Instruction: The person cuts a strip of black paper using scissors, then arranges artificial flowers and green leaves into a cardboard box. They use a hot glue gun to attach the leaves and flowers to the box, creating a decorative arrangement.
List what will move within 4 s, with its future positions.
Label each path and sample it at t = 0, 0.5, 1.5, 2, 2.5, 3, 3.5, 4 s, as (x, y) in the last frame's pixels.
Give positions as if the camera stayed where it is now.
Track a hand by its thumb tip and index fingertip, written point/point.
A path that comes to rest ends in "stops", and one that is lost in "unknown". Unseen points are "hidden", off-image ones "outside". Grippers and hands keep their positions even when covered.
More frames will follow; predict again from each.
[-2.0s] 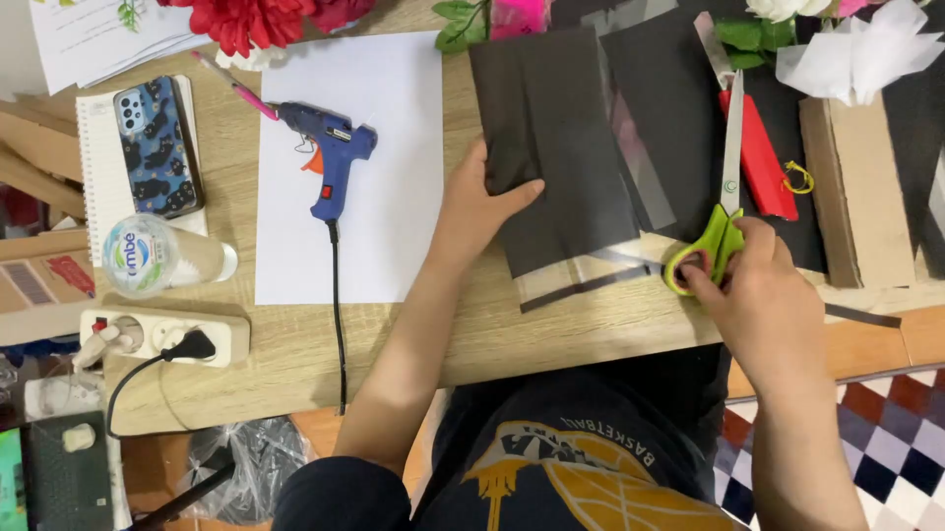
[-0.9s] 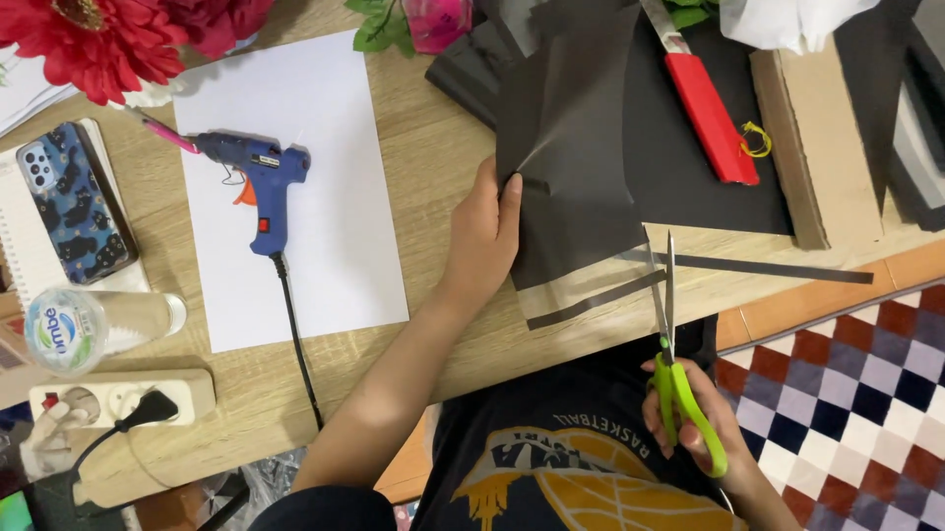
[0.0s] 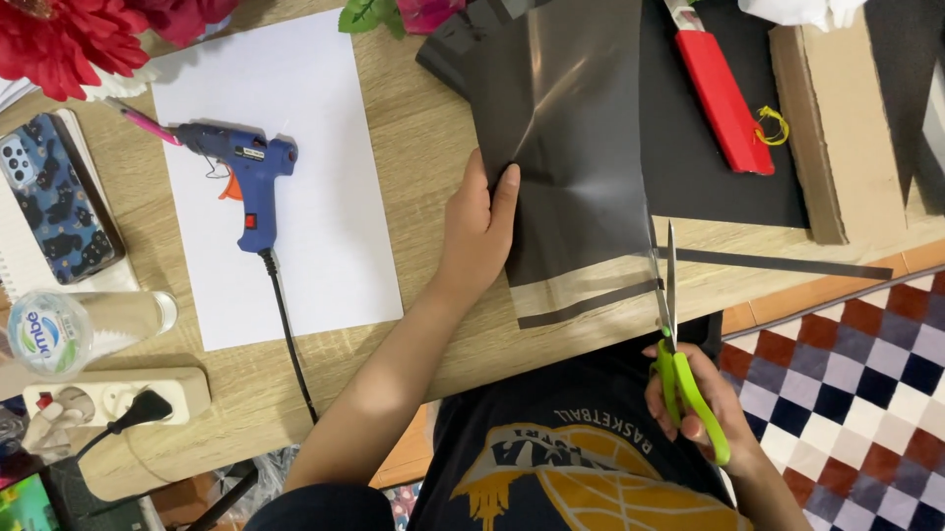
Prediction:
black wrapping sheet with clear border: (570, 165) (572, 164) (572, 161) (571, 162) (571, 163) (573, 162) (573, 168) (591, 192)
left hand: (514, 170)/(521, 163) (516, 172)/(519, 146) (517, 172)/(522, 156) (517, 174)/(520, 147) (515, 172)/(518, 146) (517, 174)/(522, 151) (520, 178)/(521, 149) (536, 193)/(539, 168)
right hand: (692, 427)/(648, 354) (687, 424)/(647, 353) (675, 418)/(649, 353) (663, 407)/(651, 353) (660, 405)/(652, 353) (654, 402)/(651, 353) (663, 408)/(644, 361) (664, 395)/(637, 351)

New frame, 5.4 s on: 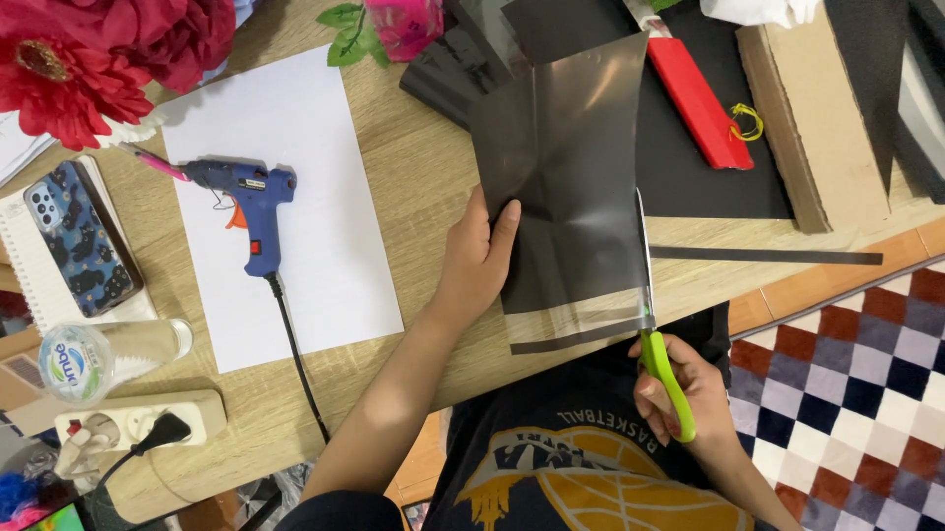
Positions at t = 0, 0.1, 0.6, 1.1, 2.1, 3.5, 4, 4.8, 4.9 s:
green-handled scissors: (648, 313) (649, 313) (647, 312) (654, 311) (651, 312) (483, 530) (634, 206) (568, 221) (611, 265)
black wrapping sheet with clear border: (567, 199) (567, 199) (569, 199) (573, 207) (575, 216) (465, 188) (465, 188) (511, 157) (559, 113)
left hand: (516, 206)/(518, 181) (515, 206)/(517, 180) (514, 206)/(516, 177) (518, 211)/(522, 181) (523, 213)/(531, 186) (649, 262)/(632, 149) (643, 308)/(651, 295) (620, 330)/(622, 342) (599, 308)/(617, 302)
right hand: (641, 381)/(632, 357) (639, 379)/(632, 358) (639, 379)/(632, 360) (641, 382)/(632, 357) (638, 377)/(632, 356) (851, 334)/(676, 340) (680, 212)/(711, 151) (656, 215)/(683, 183) (672, 231)/(677, 191)

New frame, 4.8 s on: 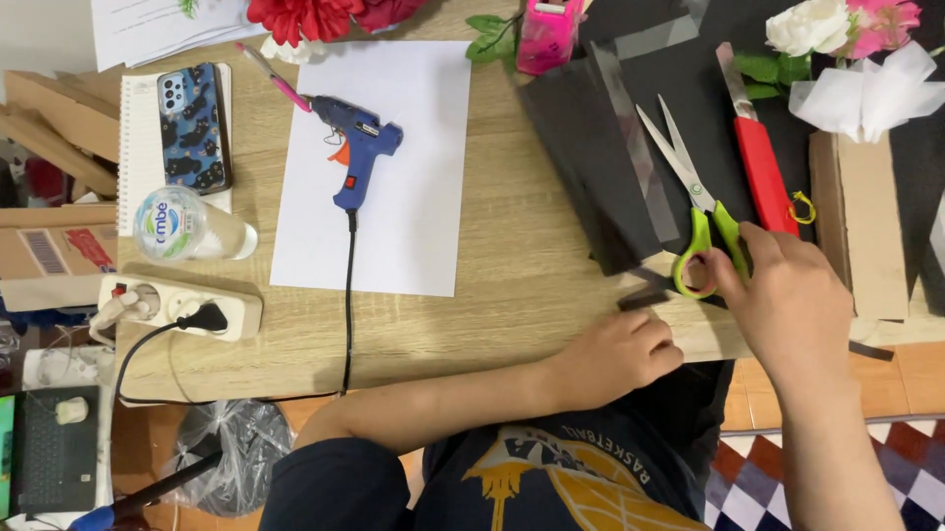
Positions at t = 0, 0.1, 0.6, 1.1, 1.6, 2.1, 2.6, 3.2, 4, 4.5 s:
green-handled scissors: (700, 198) (740, 226) stops
black wrapping sheet with clear border: (613, 170) (672, 142) (721, 134) (727, 124) (739, 122) (799, 350) (652, 181) (506, 150) (519, 239) (548, 185)
cardboard box with artificial flowers: (853, 174) (853, 174) (853, 174) (853, 174) (853, 174) (853, 174) (853, 174) (672, 228) (558, 288) (588, 331)
left hand: (655, 349)/(655, 358) (639, 327)/(657, 325) (471, 63)/(477, 60) (493, 60)/(494, 59) (527, 43)/(528, 16) (747, 344)/(860, 261) (593, 140)/(566, 164) (423, 138)/(420, 105) (455, 218)/(498, 190) (580, 324)/(582, 267)
right hand: (714, 258)/(745, 237) (727, 272)/(741, 239) (744, 279)/(754, 284) (776, 241)/(827, 204) (736, 222)/(738, 224) (805, 350)/(762, 352) (826, 238)/outside (665, 303)/(712, 259) (571, 357)/(606, 300) (570, 381)/(626, 348)

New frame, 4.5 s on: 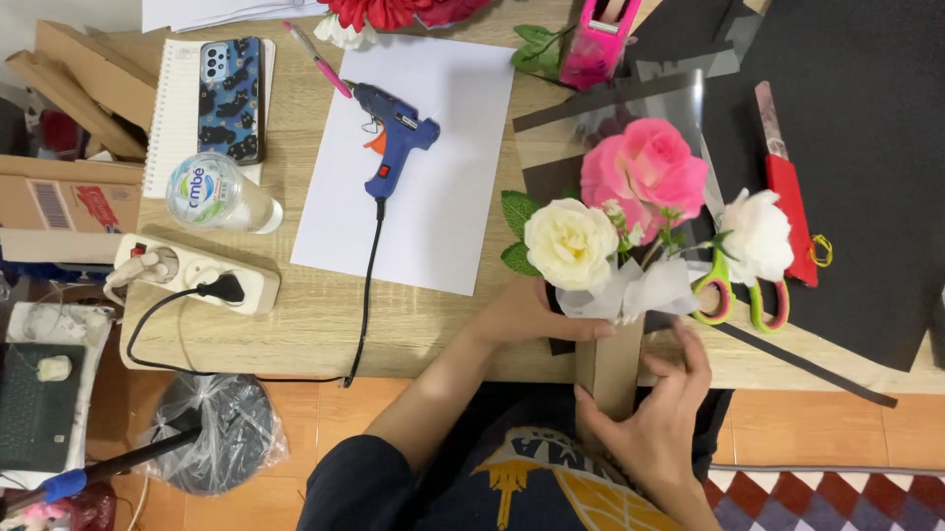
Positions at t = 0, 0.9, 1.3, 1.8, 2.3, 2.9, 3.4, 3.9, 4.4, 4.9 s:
black wrapping sheet with clear border: (591, 192) (441, 201) (619, 243) (733, 223) (682, 229) (672, 201) (707, 189) (691, 238) (759, 191) (759, 189)
cardboard box with artificial flowers: (613, 339) (573, 234) (525, 142) (576, 229) (524, 231) (653, 339) (674, 376) (684, 371) (690, 364) (694, 361)
left hand: (608, 331)/(609, 277) (426, 265)/(418, 223) (586, 279)/(583, 248) (636, 283)/(542, 210) (545, 279)/(486, 199) (680, 404)/(626, 302) (663, 344)/(642, 245) (688, 350)/(671, 296) (709, 359)/(664, 275) (697, 355)/(672, 283)
right hand: (584, 389)/(646, 361) (575, 281)/(616, 253) (668, 338)/(700, 296) (778, 327)/(795, 325) (714, 330)/(743, 298) (681, 335)/(711, 299) (684, 371)/(740, 336) (696, 363)/(715, 333) (700, 352)/(769, 323) (695, 357)/(777, 325)

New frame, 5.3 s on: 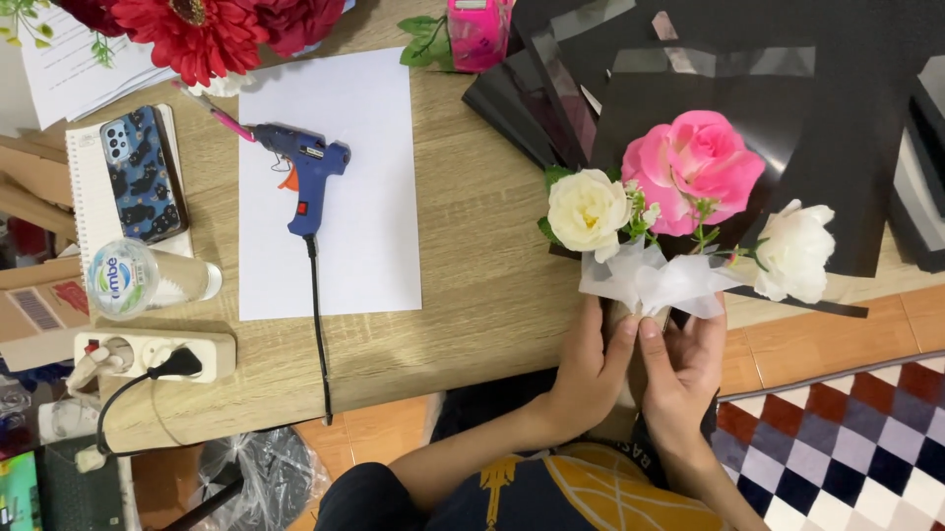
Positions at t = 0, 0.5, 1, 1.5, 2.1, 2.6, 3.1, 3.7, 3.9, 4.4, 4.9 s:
black wrapping sheet with clear border: (694, 133) (741, 124) (611, 100) (703, 94) (718, 39) stops
cardboard box with artificial flowers: (638, 327) (643, 328) (569, 315) (452, 313) (490, 343) (448, 347) (413, 352) (519, 308) (541, 306) (525, 314) (544, 300)
green leaf sprig: (425, 41) (425, 41) (425, 41) (425, 41) (425, 41) (425, 41) (418, 69) (654, 140) (676, 145) (598, 173) (523, 178)
left hand: (632, 318)/(613, 259) (634, 325)/(639, 276) (574, 306)/(476, 236) (431, 300)/(428, 289) (491, 340)/(462, 284) (453, 337)/(408, 298) (418, 345)/(390, 297) (501, 302)/(534, 265) (516, 301)/(573, 279) (520, 348)/(531, 272) (524, 310)/(527, 282)
right hand: (649, 325)/(704, 272) (658, 329)/(698, 279) (641, 297)/(672, 258) (775, 145)/(793, 99) (606, 243)/(609, 210) (493, 193)/(480, 179) (415, 62)/(429, 74) (695, 157)/(635, 167) (662, 209)/(652, 174) (601, 219)/(609, 197) (536, 217)/(539, 196)

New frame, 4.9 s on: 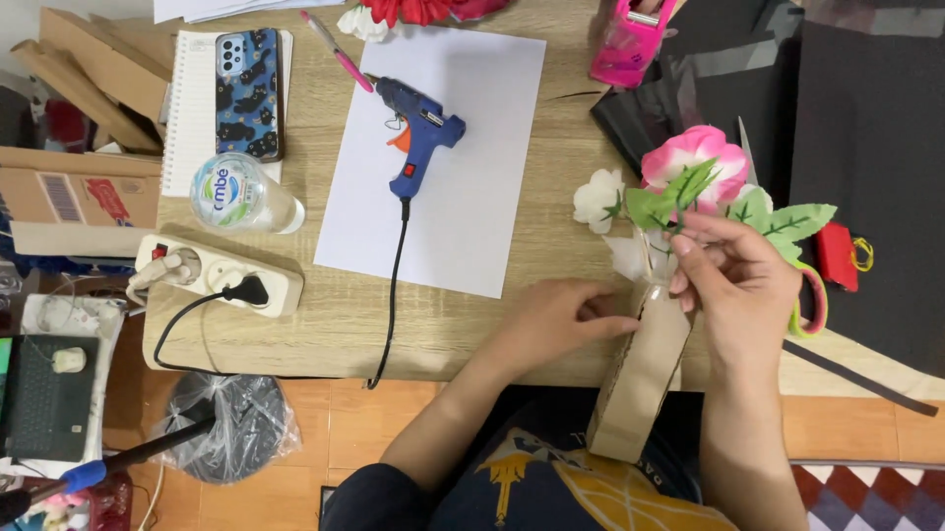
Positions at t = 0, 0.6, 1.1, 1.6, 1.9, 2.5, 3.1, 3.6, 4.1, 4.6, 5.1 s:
cardboard box with artificial flowers: (659, 322) (635, 315) stops
green leaf sprig: (667, 199) (639, 184) (632, 197) (641, 192) (634, 193) (629, 193) (571, 181) (568, 184) stops
left hand: (637, 326)/(625, 299) (624, 235)/(635, 226) (636, 234)/(634, 232) (642, 234)/(637, 232) (640, 234)/(637, 234) (634, 236)/(631, 237) (579, 221)/(582, 221) (573, 227)/(570, 221) stops
right hand: (676, 240)/(684, 221) (646, 225)/(659, 223) (652, 231)/(655, 226) (652, 239)/(659, 238) (655, 237)/(656, 242) (648, 238)/(644, 247) (705, 4)/(702, 11) outside/(679, 12) (673, 14)/(676, 19) (652, 31)/(661, 39) (625, 88)/(624, 92)

